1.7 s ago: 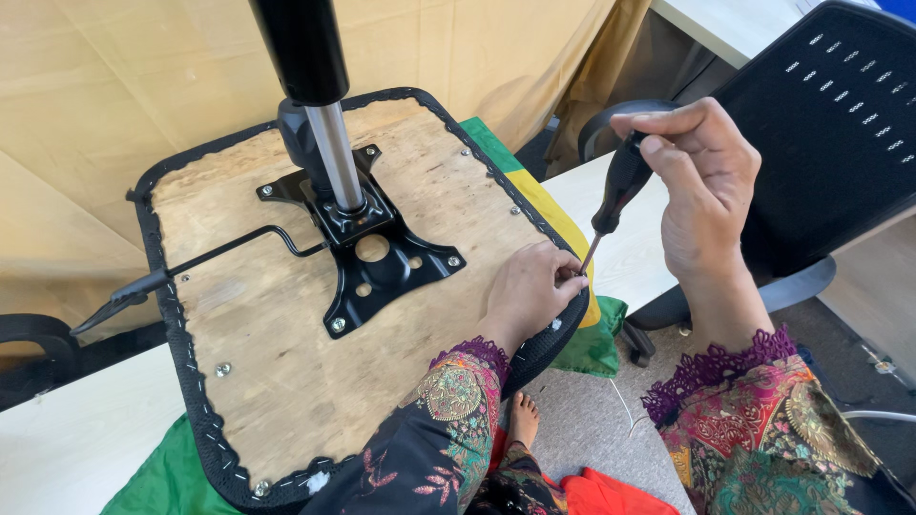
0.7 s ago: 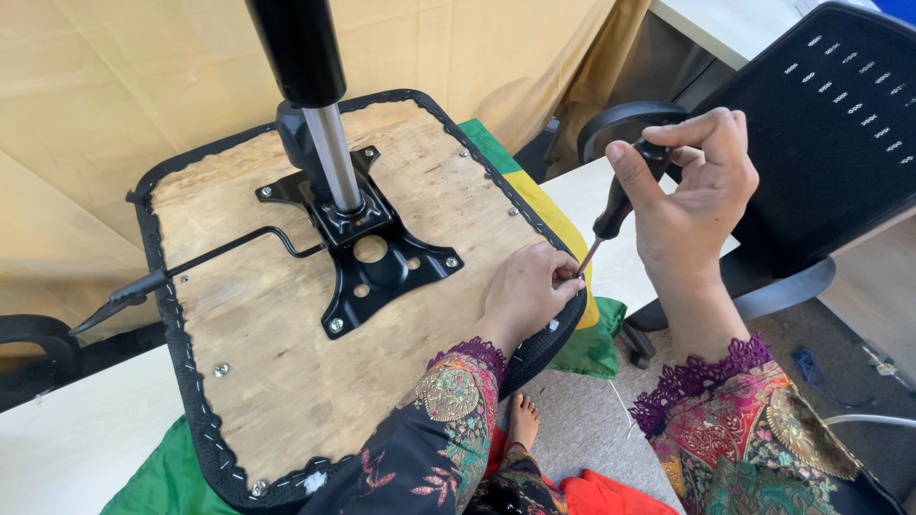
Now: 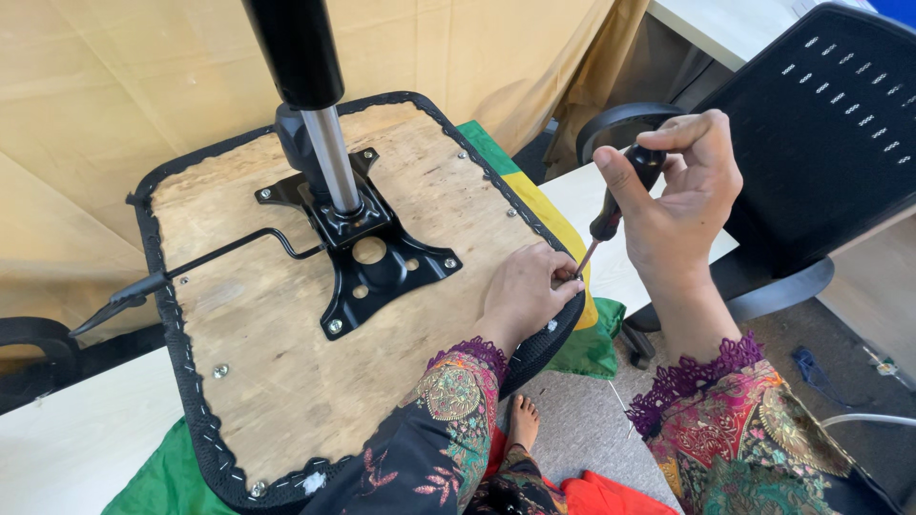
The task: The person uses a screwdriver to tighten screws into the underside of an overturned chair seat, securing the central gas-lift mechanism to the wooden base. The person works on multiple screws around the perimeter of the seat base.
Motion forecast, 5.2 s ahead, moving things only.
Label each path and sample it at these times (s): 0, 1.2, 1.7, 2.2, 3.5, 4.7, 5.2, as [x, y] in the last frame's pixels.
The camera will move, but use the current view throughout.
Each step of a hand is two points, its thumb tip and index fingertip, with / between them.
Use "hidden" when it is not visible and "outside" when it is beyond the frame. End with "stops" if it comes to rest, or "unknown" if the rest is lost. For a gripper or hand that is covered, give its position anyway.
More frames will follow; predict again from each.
right hand: [600, 150]/[644, 151] [628, 145]/[660, 145] [625, 136]/[650, 136] [625, 134]/[643, 129] [617, 135]/[640, 139] [637, 138]/[659, 144] [645, 145]/[645, 137]

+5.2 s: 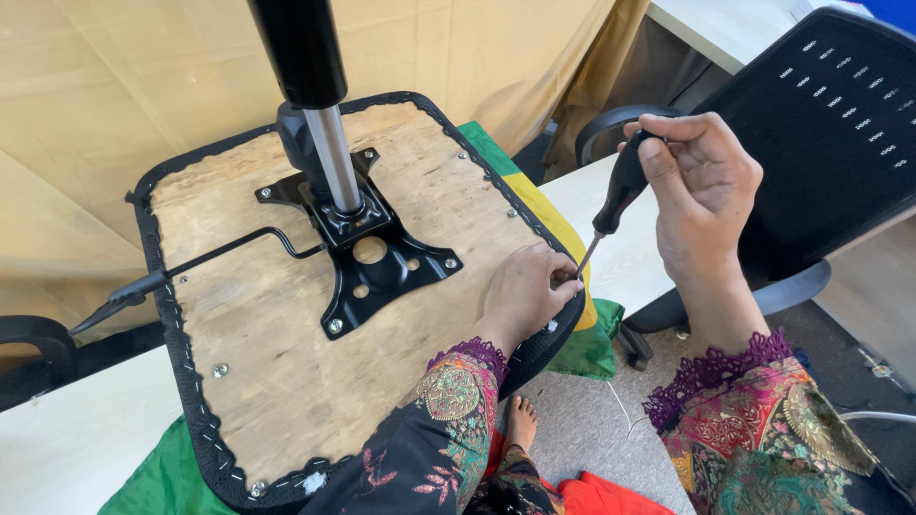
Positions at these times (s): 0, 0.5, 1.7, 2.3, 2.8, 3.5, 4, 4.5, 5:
right hand: [646, 145]/[646, 137] [650, 153]/[647, 139] [659, 147]/[655, 144] [662, 146]/[655, 142] [633, 134]/[642, 127] [661, 141]/[659, 133] [653, 148]/[654, 137] [607, 149]/[636, 135] [614, 153]/[651, 142]

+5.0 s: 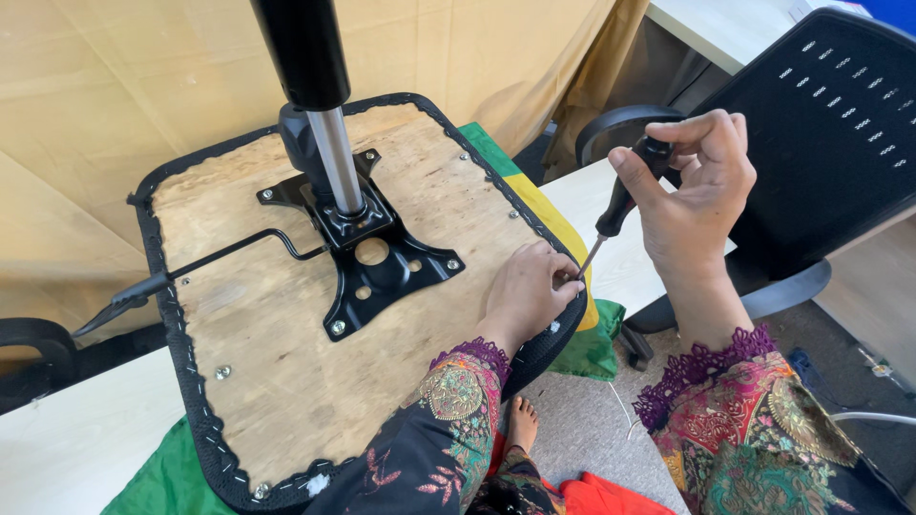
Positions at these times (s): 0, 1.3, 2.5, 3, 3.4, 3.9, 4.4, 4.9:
black-handled screwdriver: [618, 207] [620, 210] [620, 209] [615, 205] [611, 211] [607, 214] [597, 172] [489, 151]
left hand: [578, 286]/[574, 278] [579, 285]/[573, 280] [578, 285]/[574, 279] [580, 285]/[574, 278] [578, 286]/[574, 278] [578, 287]/[572, 280] [572, 286]/[566, 274] [464, 258]/[459, 249]
right hand: [615, 155]/[651, 144] [614, 143]/[657, 146] [625, 146]/[653, 139] [645, 152]/[650, 145] [607, 148]/[638, 142] [595, 163]/[637, 154] [586, 151]/[615, 101] [507, 160]/[547, 145]

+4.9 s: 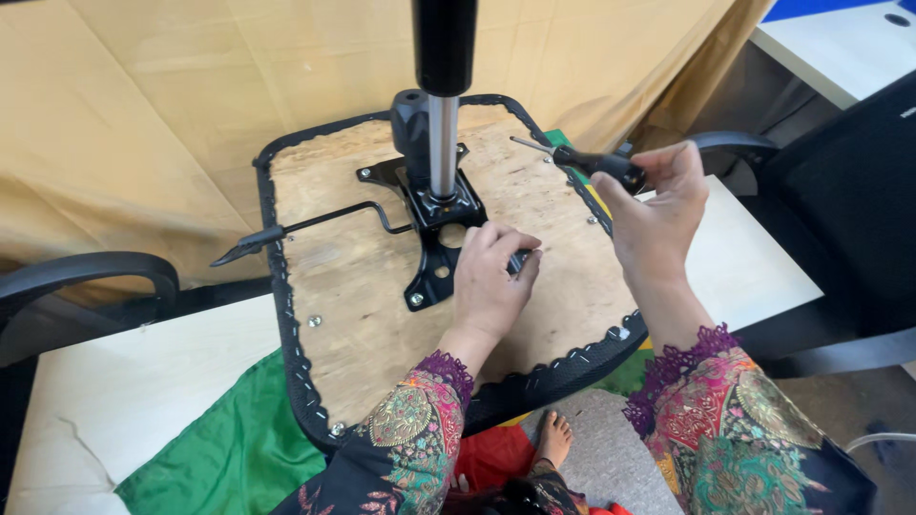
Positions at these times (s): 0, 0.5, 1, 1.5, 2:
black-handled screwdriver: [580, 159] [503, 187] [498, 191] [489, 177] [489, 177]
left hand: [536, 258]/[534, 249] [448, 259]/[407, 212] [449, 263]/[376, 204] [460, 289]/[398, 224] [456, 290]/[393, 223]
right hand: [595, 170]/[638, 160] [509, 211]/[536, 200] [509, 227]/[524, 208] [484, 225]/[495, 190] [474, 232]/[489, 191]

